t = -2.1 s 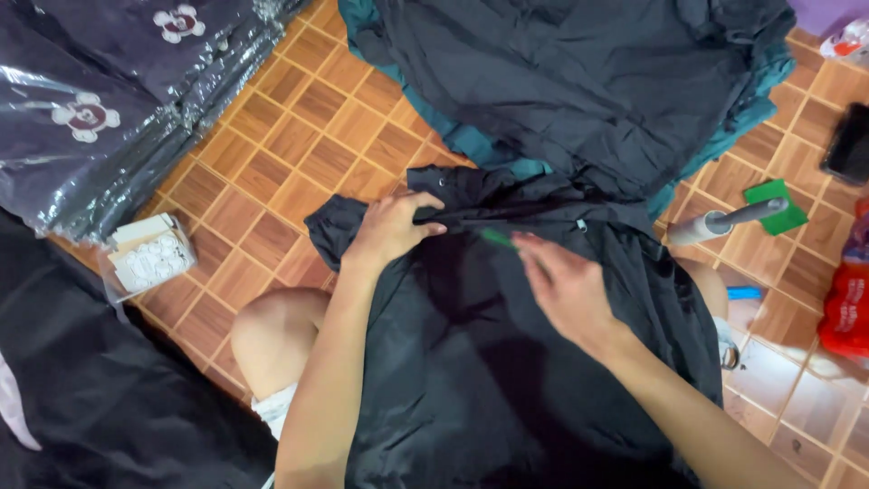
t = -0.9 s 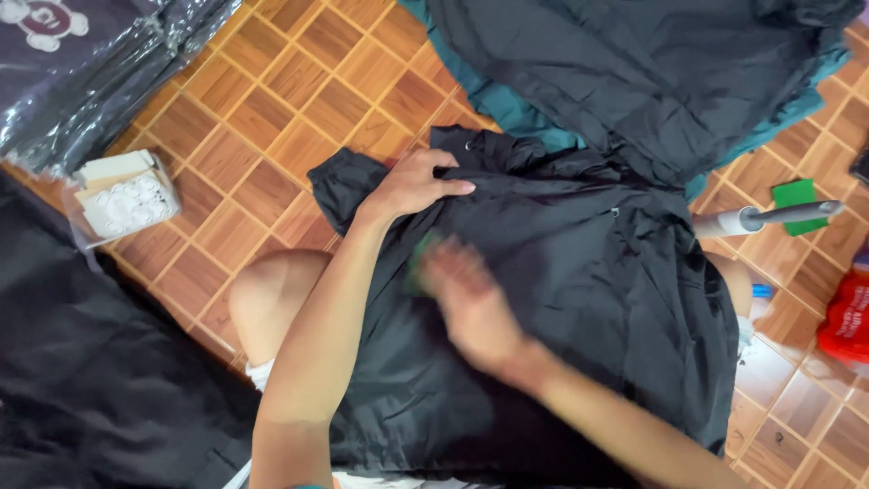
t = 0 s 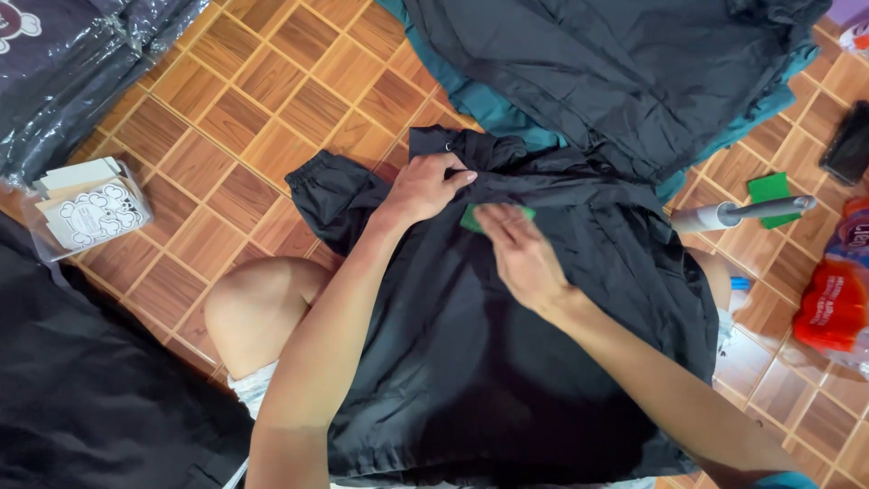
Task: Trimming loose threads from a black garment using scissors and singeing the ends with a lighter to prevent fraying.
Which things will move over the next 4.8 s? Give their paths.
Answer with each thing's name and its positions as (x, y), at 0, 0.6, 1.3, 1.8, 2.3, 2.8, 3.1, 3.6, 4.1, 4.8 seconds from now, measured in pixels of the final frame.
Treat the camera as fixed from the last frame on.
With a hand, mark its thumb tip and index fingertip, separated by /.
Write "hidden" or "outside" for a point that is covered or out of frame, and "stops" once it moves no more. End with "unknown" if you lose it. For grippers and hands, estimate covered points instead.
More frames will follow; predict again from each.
black jacket: (523, 312) (518, 317) (518, 321) (517, 320) (521, 319) (525, 327) (525, 320) (532, 311) (521, 316) (525, 330)
green scouring pad: (494, 217) (500, 263) (534, 283) (555, 301) (574, 318) (676, 343) (660, 472) (434, 382) (568, 451) (689, 411)
left hand: (469, 179)/(462, 178) (463, 176)/(458, 176) (460, 177)/(453, 178) (459, 177)/(452, 177) (462, 179)/(455, 175) (465, 181)/(459, 177) (458, 180)/(451, 176) (456, 187)/(453, 170) (448, 193)/(446, 180) (457, 197)/(458, 180)
right hand: (494, 235)/(472, 213) (520, 289)/(492, 268) (562, 319)/(538, 291) outside (597, 339)/(569, 336) (720, 404)/(685, 368) outside/(670, 487) (461, 407)/(439, 390) outside/(567, 463) (704, 450)/(686, 437)

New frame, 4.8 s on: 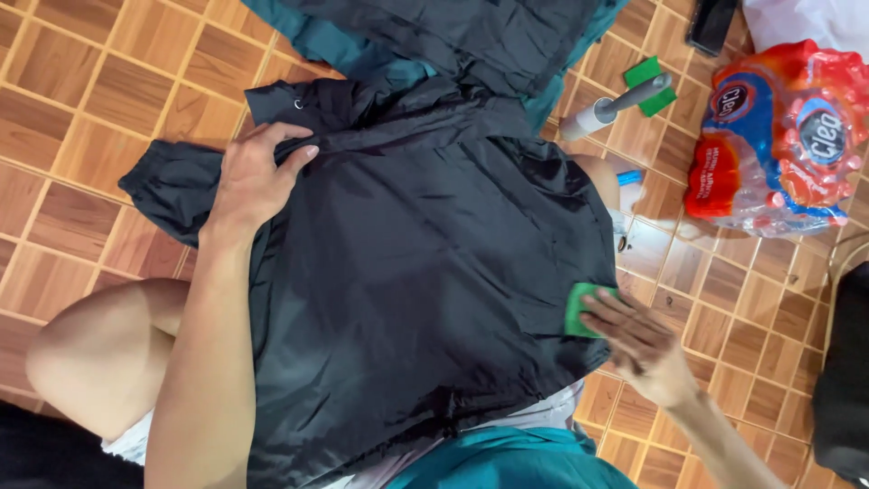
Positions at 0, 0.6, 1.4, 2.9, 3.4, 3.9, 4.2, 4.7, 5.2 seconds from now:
black jacket: (424, 278) (418, 270) (394, 272) (396, 262) (396, 264) (403, 266) (402, 267) (402, 263) (413, 264)
green scouring pad: (589, 310) (579, 211) (492, 169) (551, 138) (583, 128) (586, 283) (641, 233) (609, 140) (574, 185)
left hand: (308, 154)/(304, 134) (304, 147)/(300, 131) (426, 158)/(424, 94) (498, 128)/(513, 102) (521, 107)/(522, 106) (527, 102)/(530, 98) (523, 99)/(530, 96) (533, 125)/(524, 123) (539, 131)/(538, 135)
right hand: (606, 341)/(589, 335) (605, 247)/(577, 227) (512, 179)/(494, 167) (565, 157)/(553, 135) (602, 155)/(579, 124) (621, 291)/(589, 290) (681, 269)/(653, 235) (616, 154)/(622, 125) (556, 170)/(572, 156)

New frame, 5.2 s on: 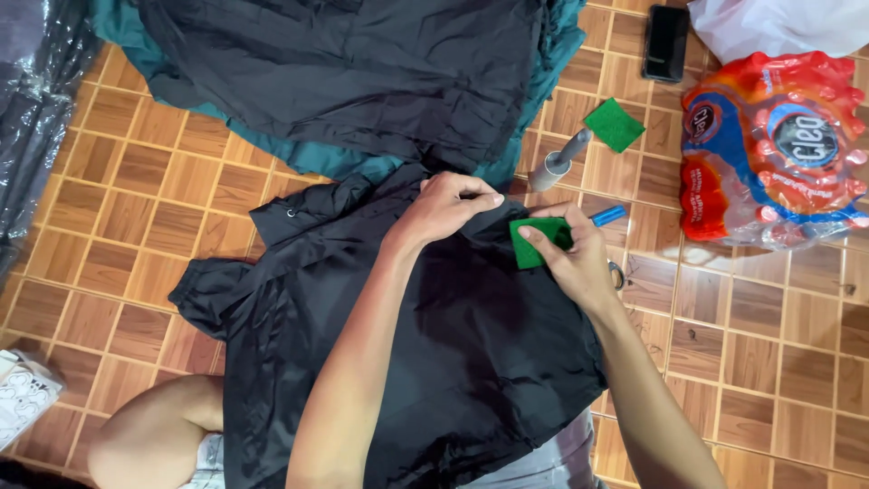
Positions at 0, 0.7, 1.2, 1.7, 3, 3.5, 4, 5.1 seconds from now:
black jacket: (405, 337) (398, 337) (397, 336) (399, 336) (395, 336) (394, 339) (392, 342) (378, 342)
green scouring pad: (539, 242) (539, 229) (546, 208) (492, 228) (598, 194) (567, 207) (491, 284) (599, 488)
left hand: (494, 201)/(498, 203) (486, 210)/(490, 213) (483, 201)/(488, 202) (499, 172)/(500, 172) (492, 181)/(494, 185) (491, 177)/(493, 177) (481, 182)/(485, 170) (274, 344)/(275, 334)
right hand: (518, 232)/(532, 216) (516, 212)/(541, 207) (531, 193)/(552, 188) (501, 241)/(494, 239) (607, 205)/(599, 195) (570, 217)/(557, 203) (512, 289)/(492, 293) (632, 461)/(605, 482)

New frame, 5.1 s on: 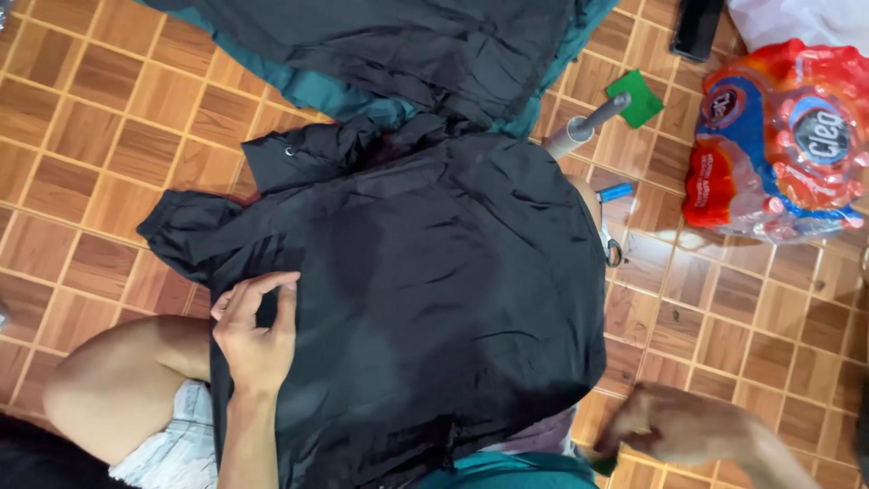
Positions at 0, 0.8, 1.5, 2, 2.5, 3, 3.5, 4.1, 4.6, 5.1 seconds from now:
black jacket: (401, 299) (409, 302) (415, 306) (415, 298) (425, 295) (424, 299) (423, 300) (421, 295) (430, 290) (450, 286)
green scouring pad: (600, 459) (593, 330) (666, 404) (592, 400) (615, 364) (604, 335) (583, 334) (599, 359) (570, 395) (570, 395)
left hand: (291, 289)/(294, 279) (294, 287)/(295, 279) (287, 297)/(287, 287) (377, 465)/(367, 431) (358, 436)/(358, 421) (333, 401)/(329, 390) (443, 354)/(411, 339) (452, 335)/(434, 317) (522, 336)/(504, 309) (552, 332)/(554, 297)
right hand: (635, 437)/(607, 454) (655, 366)/(617, 340) (672, 403)/(654, 399) (582, 419)/(569, 380) (591, 375)/(581, 370) (579, 311)/(573, 307) (563, 305)/(559, 304) (606, 350)/(598, 312) (561, 352)/(572, 305) (553, 323)/(550, 310)

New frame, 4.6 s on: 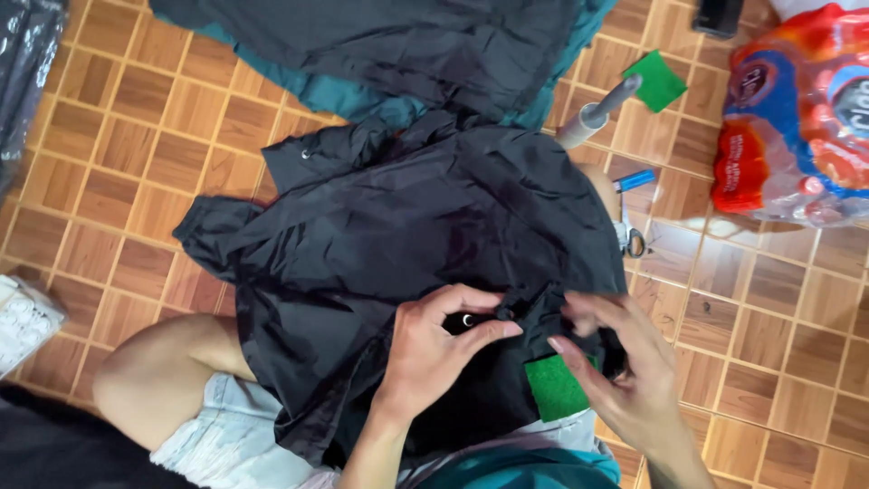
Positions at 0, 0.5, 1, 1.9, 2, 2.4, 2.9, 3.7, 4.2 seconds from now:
black jacket: (421, 285) (443, 282) (447, 286) (450, 281) (450, 284) (450, 285) (448, 279) stops
blue lighter: (634, 181) (634, 181) (634, 181) (634, 181) (634, 181) (634, 181) (634, 181) (679, 234) (613, 311)
left hand: (513, 331)/(496, 304) (543, 327)/(545, 291) (544, 328)/(541, 299) (542, 317)/(539, 300) (537, 315)/(534, 301) (533, 320)/(530, 306) (529, 321)/(518, 313) (573, 297)/(560, 286) (577, 315)/(564, 306)
right hand: (557, 347)/(566, 299) (551, 317)/(548, 304) (550, 319)/(546, 308) (557, 320)/(580, 292) (556, 324)/(579, 290) (554, 323)/(574, 295) (648, 258)/(658, 241) (688, 226)/(703, 220) (609, 317)/(611, 292)

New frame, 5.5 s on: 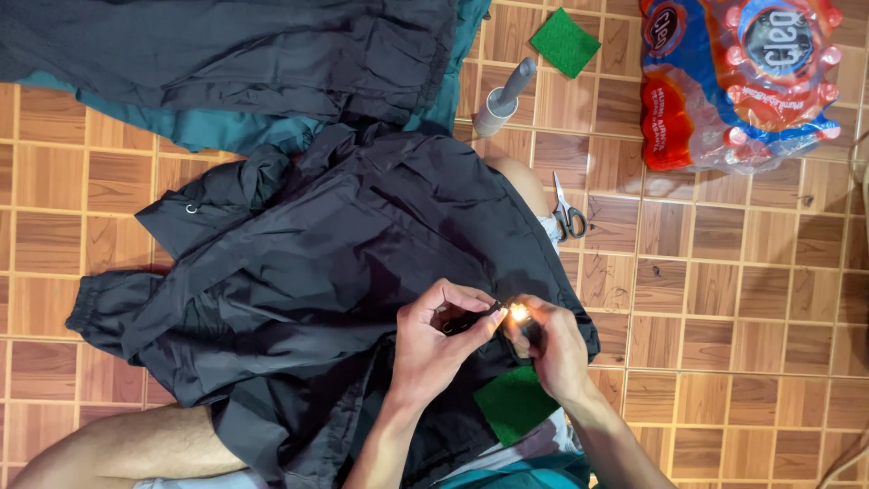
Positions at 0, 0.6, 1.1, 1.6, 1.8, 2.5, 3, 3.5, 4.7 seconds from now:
blue lighter: (525, 325) (530, 325) (528, 322) (529, 324) (528, 324) (531, 321) (523, 303) (515, 306) (532, 309)
right hand: (535, 301)/(517, 328) (539, 300)/(513, 314) (539, 301)/(506, 309) (538, 298)/(509, 315) (538, 297)/(510, 324) (550, 295)/(517, 296) (529, 320)/(538, 292) (520, 323)/(529, 288) (543, 308)/(513, 286)

